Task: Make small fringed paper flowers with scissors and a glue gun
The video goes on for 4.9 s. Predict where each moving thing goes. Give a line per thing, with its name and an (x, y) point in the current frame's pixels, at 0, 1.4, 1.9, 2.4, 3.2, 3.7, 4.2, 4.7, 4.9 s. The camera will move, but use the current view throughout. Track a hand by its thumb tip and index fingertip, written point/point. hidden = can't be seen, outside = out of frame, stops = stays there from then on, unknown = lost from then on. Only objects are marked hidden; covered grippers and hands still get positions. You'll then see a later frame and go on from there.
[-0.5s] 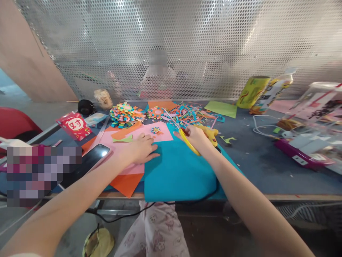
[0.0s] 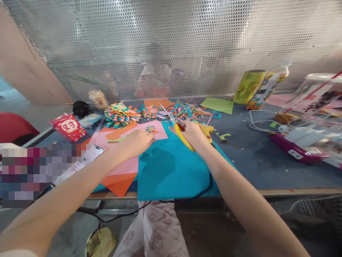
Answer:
scissors with yellow and red handles: (175, 124) (199, 108) (185, 118) (177, 125) (170, 130) (171, 130) (176, 127) (168, 136) (168, 136)
small teal paper circle: hidden hidden hidden hidden hidden (153, 139) (159, 135) (146, 124) (145, 124)
left hand: (154, 140)/(150, 141) (181, 106)/(179, 105) (155, 131)/(154, 130) (146, 156)/(149, 155) (145, 139)/(153, 134) (158, 136)/(154, 132) (159, 135)/(155, 134) (143, 124)/(141, 122) (144, 124)/(141, 122)
right hand: (171, 129)/(180, 131) (190, 111)/(198, 119) (177, 121)/(188, 126) (169, 128)/(182, 132) (161, 136)/(174, 135) (155, 142)/(169, 134) (158, 137)/(169, 134) (159, 143)/(165, 142) (158, 144)/(166, 143)

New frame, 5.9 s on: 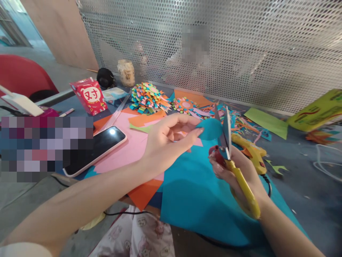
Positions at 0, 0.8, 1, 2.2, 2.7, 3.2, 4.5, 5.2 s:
scissors with yellow and red handles: (228, 154) (224, 155) (222, 154) (219, 154) (218, 154) (218, 155) (222, 151) (221, 151)
small teal paper circle: (210, 130) (203, 126) (202, 124) (198, 127) (194, 125) (196, 127) (200, 124) (200, 126)
left hand: (203, 130)/(199, 127) (198, 123)/(195, 118) (197, 120)/(193, 115) (194, 120)/(190, 112) (193, 116)/(190, 109) (197, 117)/(193, 111) (203, 125)/(192, 134) (202, 127)/(186, 138)
right hand: (212, 163)/(215, 162) (204, 167)/(214, 164) (204, 168)/(214, 165) (203, 163)/(211, 164) stops

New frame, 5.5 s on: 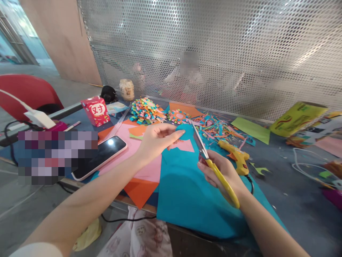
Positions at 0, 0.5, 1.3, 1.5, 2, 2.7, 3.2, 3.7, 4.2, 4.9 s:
left hand: (185, 131)/(179, 138) (182, 128)/(178, 131) (179, 126)/(177, 128) (183, 131)/(179, 131) (181, 126)/(178, 127) (178, 125)/(179, 126) (179, 126)/(180, 128) (187, 131)/(181, 125) (184, 135)/(179, 126) (184, 133)/(180, 125)

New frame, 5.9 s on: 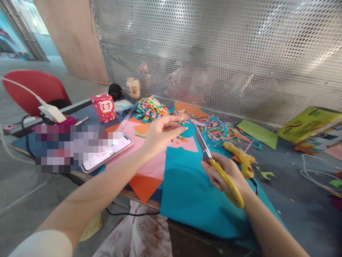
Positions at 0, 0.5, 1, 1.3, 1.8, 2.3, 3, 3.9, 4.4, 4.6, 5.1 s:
scissors with yellow and red handles: (208, 154) (208, 153) (207, 155) (208, 154) (207, 154) (207, 154) (209, 154) (210, 151) (212, 150) (208, 152) (194, 157)
left hand: (189, 128)/(184, 120) (188, 129)/(184, 121) (185, 125)/(182, 119) (187, 128)/(183, 121) (186, 126)/(181, 120) (189, 129)/(184, 122) (191, 129)/(186, 123) (188, 130)/(186, 126) (174, 144)/(172, 143) (182, 163)/(175, 152) (175, 164)/(179, 159)
right hand: (196, 161)/(208, 167) (195, 162)/(208, 166) (195, 163)/(208, 168) (195, 164)/(208, 167) (196, 165)/(206, 167) (196, 163)/(208, 166) (196, 162)/(209, 167) (197, 160)/(212, 166) (199, 156)/(212, 161) (196, 155)/(210, 158) (189, 166)/(195, 154)

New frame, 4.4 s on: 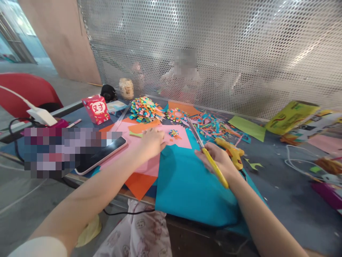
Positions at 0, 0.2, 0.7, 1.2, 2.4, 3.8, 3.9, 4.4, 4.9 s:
scissors with yellow and red handles: (202, 146) (199, 148) (186, 153) (183, 155) (182, 155) (235, 132) (235, 131) (207, 138) (199, 143)
left hand: (168, 142)/(166, 141) (175, 160)/(169, 150) (169, 161)/(173, 156) (169, 165)/(174, 159) (178, 198)/(184, 179) (206, 124)/(209, 123) (206, 122)/(206, 124) (183, 146)/(183, 139) (171, 146)/(173, 147)
right hand: (190, 151)/(204, 156) (188, 151)/(201, 153) (182, 162)/(188, 150) (185, 168)/(188, 155) (183, 166)/(186, 155) (219, 133)/(230, 133) (219, 132)/(229, 133) (203, 145)/(212, 142) (193, 149)/(204, 147)

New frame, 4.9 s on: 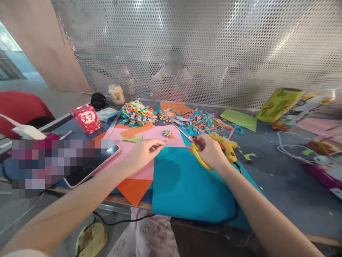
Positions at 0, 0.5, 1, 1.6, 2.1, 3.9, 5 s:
scissors with yellow and red handles: (191, 141) (184, 158) (186, 160) (190, 153) (201, 151) hidden (196, 148)
small teal paper circle: hidden (170, 160) (172, 158) (177, 161) (176, 156) stops
left hand: (164, 147)/(166, 148) (174, 154)/(172, 151) (174, 157)/(174, 151) (179, 166)/(182, 154) (176, 160)/(175, 143) (179, 160)/(175, 149) (176, 160)/(175, 150)
right hand: (187, 147)/(196, 144) (171, 167)/(183, 154) (172, 165)/(185, 154) (175, 159)/(186, 152) (180, 157)/(189, 151) unknown

